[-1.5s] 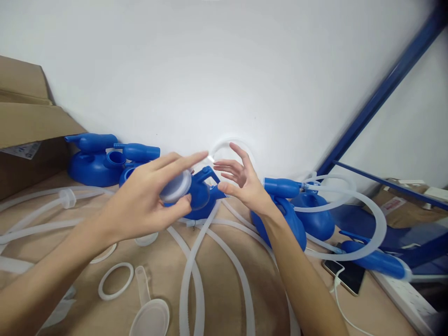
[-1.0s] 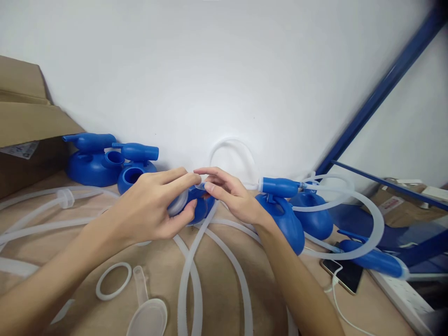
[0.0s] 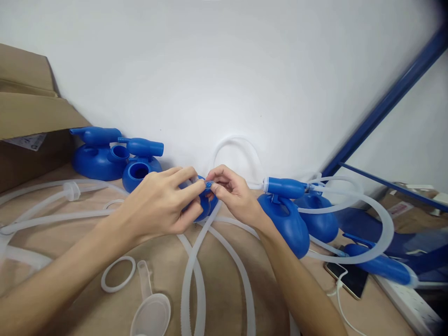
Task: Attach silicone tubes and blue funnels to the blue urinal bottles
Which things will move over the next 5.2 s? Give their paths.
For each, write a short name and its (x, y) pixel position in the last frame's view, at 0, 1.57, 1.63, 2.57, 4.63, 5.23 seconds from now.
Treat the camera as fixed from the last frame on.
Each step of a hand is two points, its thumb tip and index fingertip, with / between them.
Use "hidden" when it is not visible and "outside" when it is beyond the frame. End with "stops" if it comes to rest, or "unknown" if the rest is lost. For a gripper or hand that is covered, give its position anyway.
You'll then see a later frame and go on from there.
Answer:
blue funnel with handle and white lid: (201, 201) (126, 201) (115, 205) hidden (146, 282) (145, 285)
translucent silicone tube with cap and clip: (188, 275) (188, 275) (188, 275) (189, 267) (435, 207) (316, 258)
left hand: (197, 193)/(201, 193) (145, 176)/(140, 173) (141, 178)/(135, 175) unknown
right hand: (208, 185)/(207, 182) (206, 207)/(199, 192) (202, 215)/(194, 203) (211, 234)/(205, 230) (401, 158)/(363, 162) (247, 203)/(247, 197)

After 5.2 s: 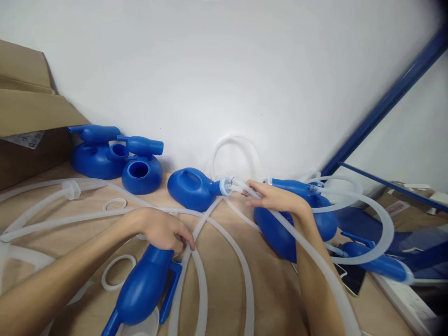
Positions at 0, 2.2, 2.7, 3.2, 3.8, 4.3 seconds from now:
blue funnel with handle and white lid: (146, 283) (200, 177) (200, 179) (199, 181) (193, 167) (197, 171)
translucent silicone tube with cap and clip: (315, 257) (314, 262) (310, 258) (317, 264) (322, 260) (325, 261)
left hand: (177, 253)/(195, 254) (205, 218)/(181, 134) unknown
right hand: (246, 202)/(247, 196) (268, 171)/(273, 198) (260, 163)/(265, 202) (259, 162)/(254, 194) (246, 181)/(238, 166) (246, 184)/(241, 165)

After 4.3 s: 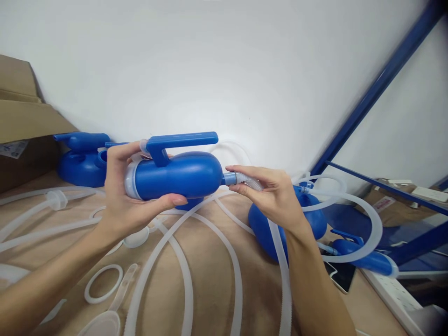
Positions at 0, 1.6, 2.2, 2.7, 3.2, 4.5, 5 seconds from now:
blue funnel with handle and white lid: (178, 175) hidden hidden (127, 115) (199, 201) (222, 240) (194, 230)
translucent silicone tube with cap and clip: (281, 254) (328, 207) (252, 215) (260, 223) (317, 245) (193, 265) (172, 273)
right hand: (229, 186)/(223, 168) (377, 140)/(312, 126) (258, 263)/(210, 204) (215, 282)/(182, 260) (256, 156)/(225, 161) (232, 260)/(207, 229) (205, 229)/(195, 197)

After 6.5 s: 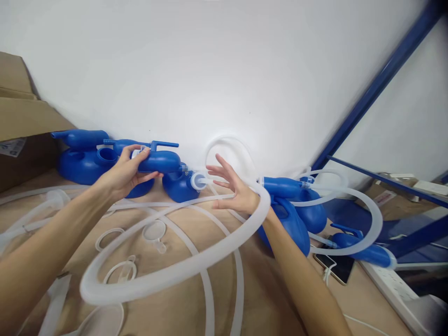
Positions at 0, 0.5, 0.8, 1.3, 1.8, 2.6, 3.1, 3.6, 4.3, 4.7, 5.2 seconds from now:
blue funnel with handle and white lid: (160, 161) (169, 165) (169, 171) (169, 168) (223, 168) stops
translucent silicone tube with cap and clip: (203, 261) (219, 180) (190, 96) (179, 114) (203, 110) stops
blue urinal bottle: (180, 186) (180, 186) (180, 190) (178, 189) (182, 188) (212, 188) (196, 176) stops
blue urinal bottle with clipped-on funnel: (139, 185) (139, 185) (139, 185) (139, 185) (139, 185) (130, 176) (155, 195) (202, 230) (208, 219) stops
white plastic ring: (111, 239) (111, 239) (111, 239) (111, 239) (111, 239) (111, 239) (111, 239) (111, 239) (111, 239) (111, 239) (133, 225)
left hand: (153, 151)/(145, 147) (164, 163)/(158, 165) (160, 163)/(151, 171) (163, 162)/(149, 177) (172, 171)/(165, 168) (138, 176)/(133, 168) unknown
right hand: (213, 209)/(215, 154) (208, 192)/(210, 177) (199, 191)/(208, 177) (192, 190)/(193, 172) (201, 189)/(204, 173) (236, 192)/(239, 169) (216, 201)/(206, 170) (238, 240)/(213, 173) (204, 203)/(209, 164) (201, 201)/(213, 168) (203, 194)/(214, 168)

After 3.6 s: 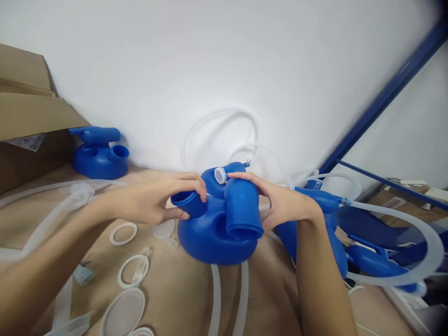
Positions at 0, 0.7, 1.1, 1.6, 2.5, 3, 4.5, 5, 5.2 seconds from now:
blue urinal bottle with clipped-on funnel: (217, 229) (222, 217) (225, 219) (228, 220) (226, 223) (221, 224) (218, 228) (219, 227) (219, 225)
white plastic ring: (123, 233) (123, 233) (123, 233) (145, 221) (204, 189) (200, 192) (202, 200) stops
white plastic ring: (133, 271) (133, 271) (133, 271) (133, 271) (133, 271) (133, 271) (169, 184) (180, 185) (181, 188)
left hand: (193, 214)/(198, 203) (159, 231)/(162, 216) (134, 215)/(142, 203) unknown
right hand: (252, 239)/(226, 173) (216, 202)/(219, 164) (212, 201)/(223, 168) (215, 193)/(224, 168) (216, 192)/(224, 169) (214, 195)/(223, 170) (219, 203)/(223, 174) stops

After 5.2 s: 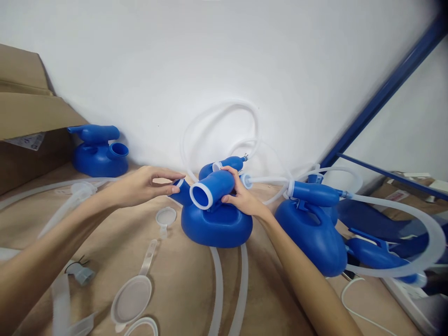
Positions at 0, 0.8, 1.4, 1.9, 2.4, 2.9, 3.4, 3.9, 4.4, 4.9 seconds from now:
translucent silicone tube with cap and clip: (83, 190) hidden hidden hidden (91, 164) (151, 173) (172, 182) (175, 185) stops
left hand: (181, 189)/(187, 177) (193, 198)/(195, 179) (193, 201)/(197, 186) unknown
right hand: (218, 198)/(219, 168) (223, 197)/(218, 169) (221, 196)/(218, 169) (222, 197)/(222, 170) (223, 195)/(222, 169) (223, 195)/(224, 166) (229, 193)/(224, 165) (226, 193)/(220, 165) (228, 194)/(221, 167) (223, 192)/(217, 166)

